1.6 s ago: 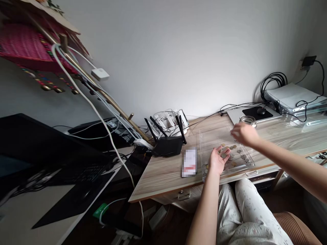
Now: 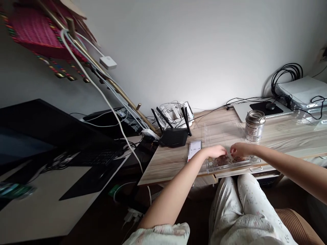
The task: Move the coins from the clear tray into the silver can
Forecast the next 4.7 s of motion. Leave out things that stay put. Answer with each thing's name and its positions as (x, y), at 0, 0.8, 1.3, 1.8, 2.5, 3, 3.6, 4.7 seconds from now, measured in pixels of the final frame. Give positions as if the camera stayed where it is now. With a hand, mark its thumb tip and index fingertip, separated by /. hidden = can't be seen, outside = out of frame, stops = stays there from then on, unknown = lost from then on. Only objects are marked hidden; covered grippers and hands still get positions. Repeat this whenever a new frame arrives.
handful of coins: (224, 161) hidden hidden hidden (225, 149) (226, 151) (227, 152) (230, 151)
right hand: (234, 156)/(232, 155) (233, 165)/(235, 162) (230, 166)/(230, 164) (230, 164)/(230, 165) (231, 134)/(230, 137) (255, 115)/(255, 114) (229, 146)/(228, 148) (234, 141)/(232, 141)

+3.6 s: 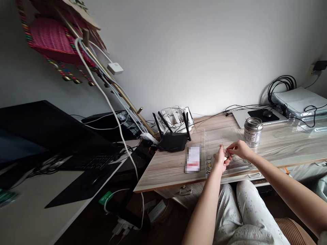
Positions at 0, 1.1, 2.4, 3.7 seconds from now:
left hand: (222, 145)/(230, 152) (231, 151)/(232, 150) (232, 154)/(233, 150) (217, 144)/(228, 144)
right hand: (229, 151)/(228, 153) (234, 146)/(232, 146) (255, 121)/(253, 120) (238, 135)/(236, 132)

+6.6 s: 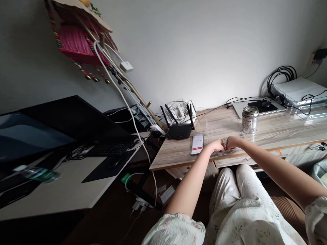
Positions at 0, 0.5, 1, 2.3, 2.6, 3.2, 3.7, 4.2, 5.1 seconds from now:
handful of coins: (225, 145) (225, 144) (225, 136) (229, 138) (227, 137) (228, 138) (227, 136) (228, 139) (228, 138)
left hand: (225, 153)/(227, 151) (226, 144)/(227, 142) (225, 135)/(226, 133) (232, 135)/(231, 135) (229, 132)/(229, 134) (230, 137)/(231, 133) (228, 135)/(229, 131) (230, 138)/(231, 133) (230, 138)/(230, 133)
right hand: (229, 151)/(228, 151) (227, 144)/(228, 143) (226, 129)/(225, 131) (248, 107)/(247, 107) (236, 120)/(234, 120) (250, 108)/(249, 108) (229, 133)/(229, 137) (250, 109)/(249, 109) (250, 108)/(249, 108)

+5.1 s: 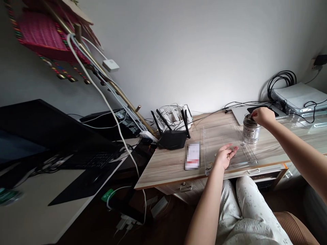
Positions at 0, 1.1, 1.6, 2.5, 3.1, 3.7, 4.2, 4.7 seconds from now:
small brass coin: hidden hidden hidden hidden (226, 154) (223, 154) (252, 116) hidden
left hand: (232, 151)/(232, 144) (229, 147)/(227, 142) (227, 144)/(229, 142) (221, 142)/(226, 143) (221, 143)/(228, 142) (216, 143)/(224, 139) (221, 142)/(228, 140) (232, 149)/(231, 145)
right hand: (254, 117)/(252, 116) (254, 118)/(253, 117) (231, 147)/(228, 147) (230, 150)/(229, 151) (248, 117)/(246, 116) (226, 159)/(223, 160) (253, 116)/(253, 116) (241, 146)/(240, 147)

